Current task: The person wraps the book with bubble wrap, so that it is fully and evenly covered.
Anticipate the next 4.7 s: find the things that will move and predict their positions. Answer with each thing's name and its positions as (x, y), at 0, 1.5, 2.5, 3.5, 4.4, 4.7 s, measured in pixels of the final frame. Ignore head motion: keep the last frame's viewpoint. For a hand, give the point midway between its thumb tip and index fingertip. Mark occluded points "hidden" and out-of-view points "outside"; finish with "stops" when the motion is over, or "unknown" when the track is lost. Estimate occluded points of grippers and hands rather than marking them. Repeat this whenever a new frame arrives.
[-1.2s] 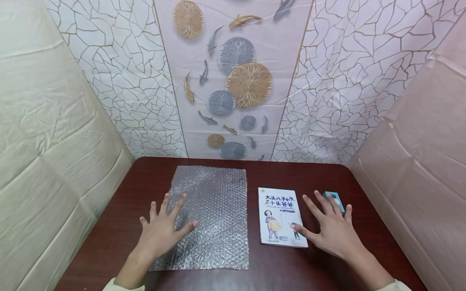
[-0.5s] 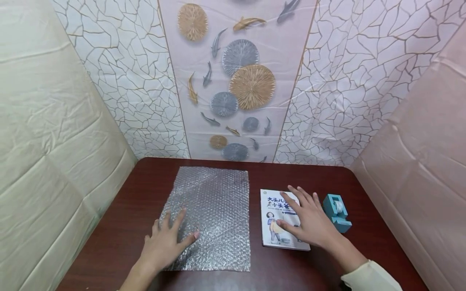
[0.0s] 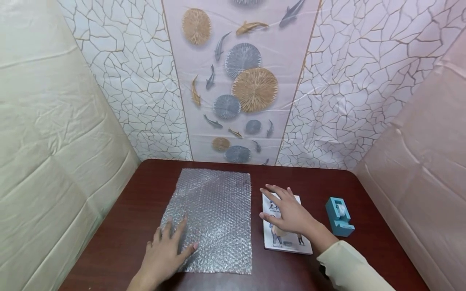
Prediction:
clear bubble wrap sheet: (210, 217) (208, 218) (206, 219) (202, 223) (197, 224) (196, 225)
left hand: (198, 229) (194, 258) (190, 260) (182, 256) (174, 255) (172, 254)
right hand: (265, 201) (247, 189) (246, 192) (247, 202) (247, 209) (247, 211)

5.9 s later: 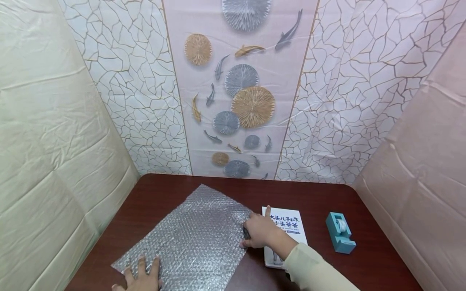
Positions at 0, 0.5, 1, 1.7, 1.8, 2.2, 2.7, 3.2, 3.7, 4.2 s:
left hand: (164, 272) (162, 272) (160, 269) (156, 269) (157, 269) (160, 259) (187, 234) (206, 227) (220, 227) (232, 231)
right hand: (247, 237) (247, 238) (247, 240) (246, 243) (246, 243) (248, 238) (273, 227) (296, 236) (308, 243) (309, 246)

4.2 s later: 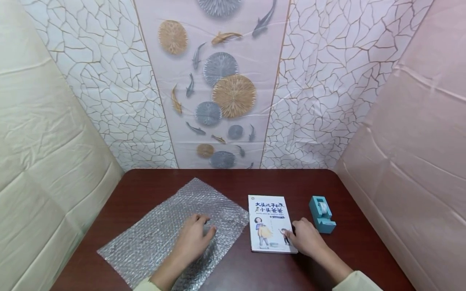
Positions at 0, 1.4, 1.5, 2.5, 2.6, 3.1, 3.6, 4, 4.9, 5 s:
left hand: (218, 221) (251, 231) (253, 232) (260, 232) (261, 231) (262, 232) (260, 229) stops
right hand: (293, 230) (291, 234) (291, 234) (292, 234) (292, 234) (292, 235) (295, 225) (294, 220) stops

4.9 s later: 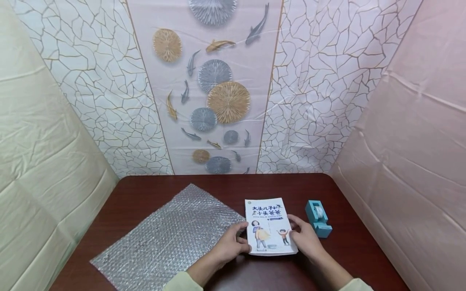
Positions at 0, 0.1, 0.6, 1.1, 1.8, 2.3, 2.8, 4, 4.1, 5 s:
white illustrated children's book: (269, 226) (269, 225) (266, 225) (259, 227) (251, 228) (246, 228) (242, 229) (226, 231) (225, 232) (213, 233)
left hand: (254, 235) (254, 235) (251, 233) (243, 233) (233, 232) (228, 231) (224, 231) (210, 232) (209, 232) (198, 234)
right hand: (293, 222) (292, 222) (290, 221) (283, 221) (276, 224) (271, 225) (266, 226) (251, 227) (250, 227) (239, 230)

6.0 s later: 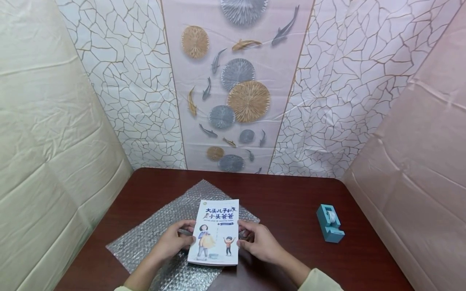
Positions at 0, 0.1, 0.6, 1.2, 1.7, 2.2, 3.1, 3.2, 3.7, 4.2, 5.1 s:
white illustrated children's book: (216, 231) (215, 231) (212, 231) (207, 231) (203, 233) (198, 232) (196, 231) stops
left hand: (201, 230) (200, 230) (197, 230) (192, 230) (188, 231) (183, 231) (181, 230) stops
right hand: (242, 231) (241, 230) (237, 231) (233, 231) (227, 232) (222, 234) (220, 232) (219, 232) (218, 228) (218, 233) (216, 241)

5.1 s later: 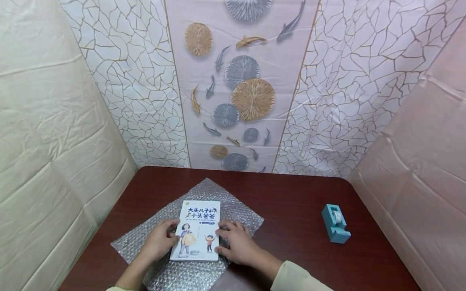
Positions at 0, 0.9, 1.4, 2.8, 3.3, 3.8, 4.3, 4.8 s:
left hand: (184, 227) (189, 218) (190, 212) (190, 202) (189, 199) (189, 196) (191, 197) (192, 192)

